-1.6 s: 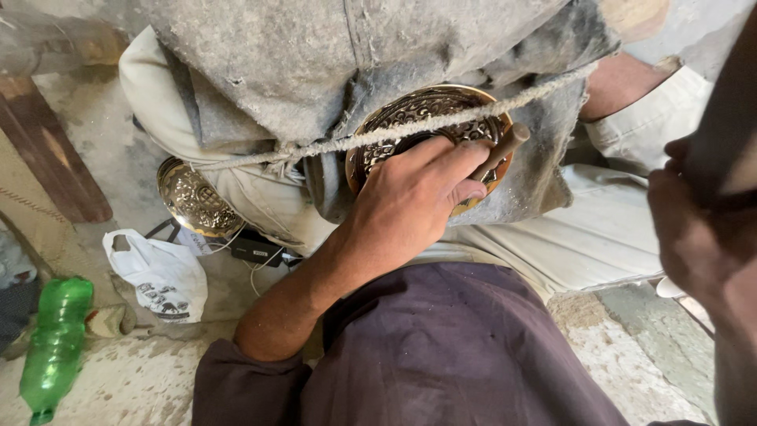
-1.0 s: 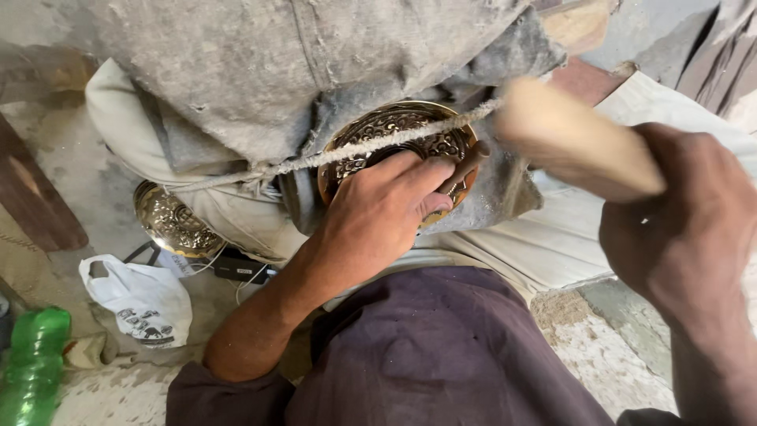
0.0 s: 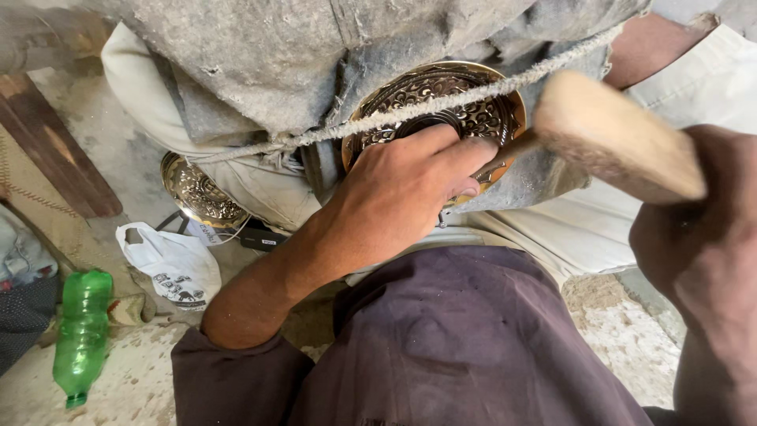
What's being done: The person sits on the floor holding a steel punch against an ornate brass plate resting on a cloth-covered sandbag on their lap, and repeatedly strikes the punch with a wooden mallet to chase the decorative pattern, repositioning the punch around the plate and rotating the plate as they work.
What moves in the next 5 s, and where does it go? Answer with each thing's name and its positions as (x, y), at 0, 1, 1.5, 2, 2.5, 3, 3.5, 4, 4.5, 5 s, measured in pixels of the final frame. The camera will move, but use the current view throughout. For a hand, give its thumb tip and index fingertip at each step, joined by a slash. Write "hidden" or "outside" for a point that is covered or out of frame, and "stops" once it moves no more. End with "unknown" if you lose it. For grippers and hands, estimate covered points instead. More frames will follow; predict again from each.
steel punch: (509, 154) (510, 164) (307, 160) (281, 132) (477, 126) (503, 120) (503, 128) (505, 133) (508, 147) (329, 125)
wooden mallet: (625, 140) (601, 182) (682, 169) outside outside (720, 45) (633, 98) (654, 105) (720, 115) (625, 134)
left hand: (475, 187)/(490, 149) (460, 186)/(483, 165) (346, 182)/(331, 153) (305, 144)/(278, 130) (469, 168)/(461, 130) (484, 168)/(479, 131) (479, 170)/(474, 140) (474, 174)/(474, 146) (470, 182)/(477, 152) (357, 164)/(335, 130)
right hand: (658, 184)/(674, 161) (617, 214)/(653, 190) (566, 215)/(620, 177) (540, 82)/(611, 9) (686, 149)/outside (697, 151)/outside (702, 151)/(701, 95) (654, 175)/(696, 122) (610, 203)/(681, 153) (553, 224)/(597, 173)

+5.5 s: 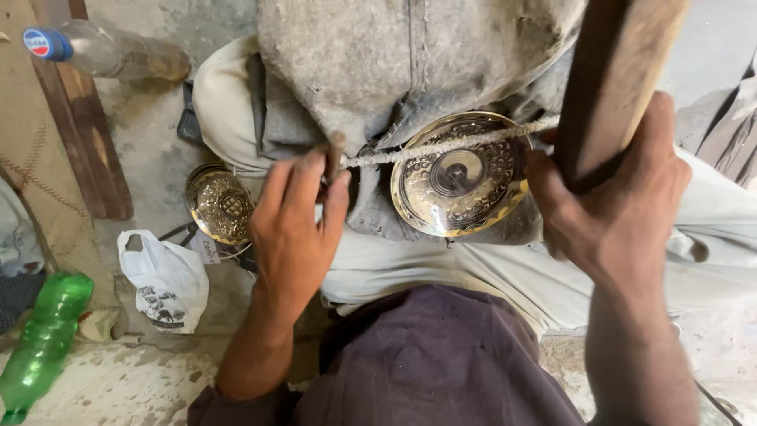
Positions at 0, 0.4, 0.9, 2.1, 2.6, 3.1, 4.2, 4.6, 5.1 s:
steel punch: (334, 159) (504, 166) (511, 164) (513, 175) (518, 182) (532, 201) (510, 171) (514, 173) (517, 180)
wooden mallet: (615, 95) (704, 117) (630, 146) (626, 169) (699, 170) (631, 209) (697, 195) (668, 163) (684, 191)
left hand: (346, 180)/(328, 158) (508, 199)/(491, 180) (514, 199)/(503, 174) (505, 209)/(503, 177) (503, 214)/(505, 184) (500, 216)/(517, 198) (508, 208)/(507, 163) (508, 209)/(511, 168) (509, 210)/(517, 170)
right hand: (548, 141)/(604, 109) (650, 190)/(691, 170) (688, 208)/(707, 196) (690, 225)/(689, 213) (683, 240)/(682, 229) (663, 256)/(665, 245) (661, 255)/(666, 253) (661, 236)/(665, 222) (654, 241)/(656, 207)

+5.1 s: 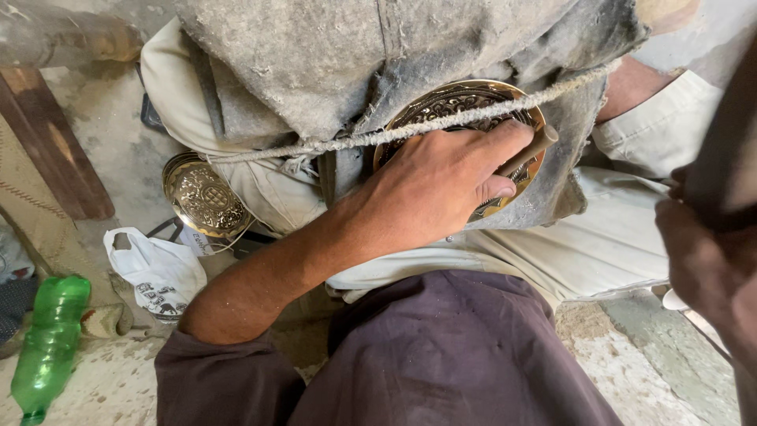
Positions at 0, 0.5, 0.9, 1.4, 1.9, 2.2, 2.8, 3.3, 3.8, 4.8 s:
steel punch: (528, 153) (530, 161) (530, 167) (530, 176) (513, 195) (309, 151) (507, 144) (524, 141) (524, 147) (523, 168)
wooden mallet: (729, 148) (638, 167) (625, 174) (675, 198) (598, 215) (560, 123) (735, 107) (640, 101) (726, 123) (638, 169)
left hand: (518, 189)/(527, 140) (508, 195)/(517, 151) (507, 197)/(512, 167) (501, 201)/(512, 171) (502, 203)/(517, 179) (328, 173)/(312, 144) (518, 182)/(501, 142) (527, 177)/(524, 129) (525, 183)/(520, 140) (512, 201)/(519, 160)
right hand: (687, 208)/(692, 169) (657, 229)/(667, 201) (637, 227)/(663, 198) (613, 248)/(640, 224) (596, 259)/(623, 223) (521, 202)/(561, 166) (633, 165)/(675, 132) (678, 166)/(713, 143) (665, 177)/(694, 157) (641, 210)/(661, 196)

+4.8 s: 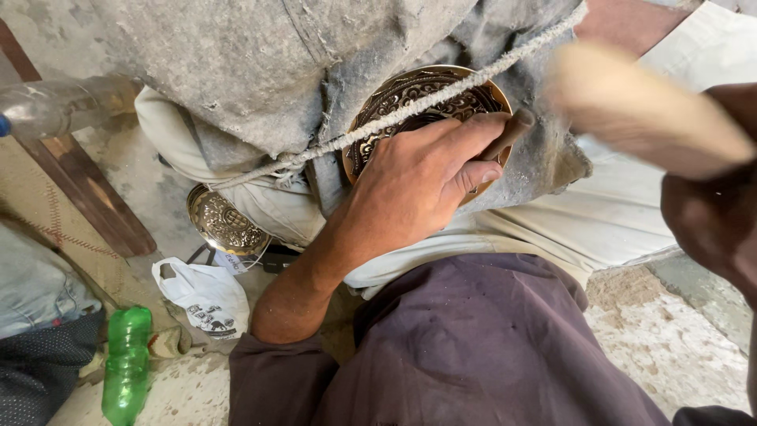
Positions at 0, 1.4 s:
steel punch: (506, 137) (431, 86)
wooden mallet: (651, 112) outside
left hand: (501, 174)/(501, 130) (464, 110)/(435, 96)
right hand: (662, 157)/(683, 137) outside

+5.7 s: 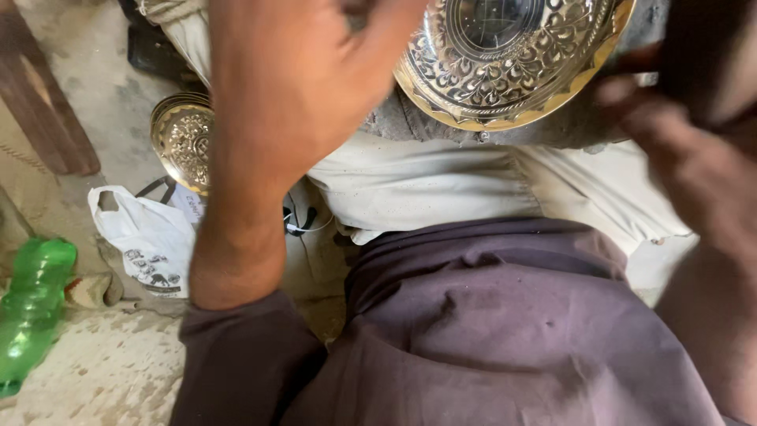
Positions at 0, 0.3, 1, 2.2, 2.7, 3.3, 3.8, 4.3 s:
steel punch: hidden outside hidden (430, 19) outside outside outside outside
wooden mallet: (712, 59) outside (591, 16) outside hidden hidden hidden outside
ornate brass plate: (503, 33) (482, 12) (473, 34) (513, 4) stops
right hand: (611, 124)/(719, 39) (606, 17)/outside (606, 24)/outside outside outside outside outside outside

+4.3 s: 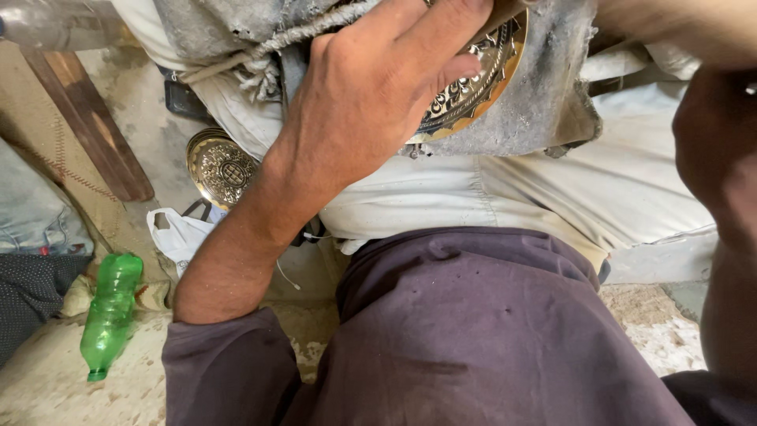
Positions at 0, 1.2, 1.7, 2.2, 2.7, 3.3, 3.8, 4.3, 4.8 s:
steel punch: (502, 15) (395, 8) (261, 24) outside outside outside outside (517, 10) (529, 35)
wooden mallet: (686, 30) (609, 38) outside outside outside outside outside outside (724, 144)
ornate brass plate: (428, 54) (428, 54) (406, 32) (399, 57) stops
left hand: (465, 70)/outside (376, 49)/(364, 11) (290, 54)/(244, 7) (472, 31)/outside (477, 30)/outside (473, 52)/outside (467, 55)/outside (440, 55)/outside (439, 52)/(485, 15)
right hand: (698, 88)/(715, 38) (572, 115)/(612, 80) outside outside outside outside (736, 53)/outside (705, 109)/(725, 91) (660, 153)/(677, 134)

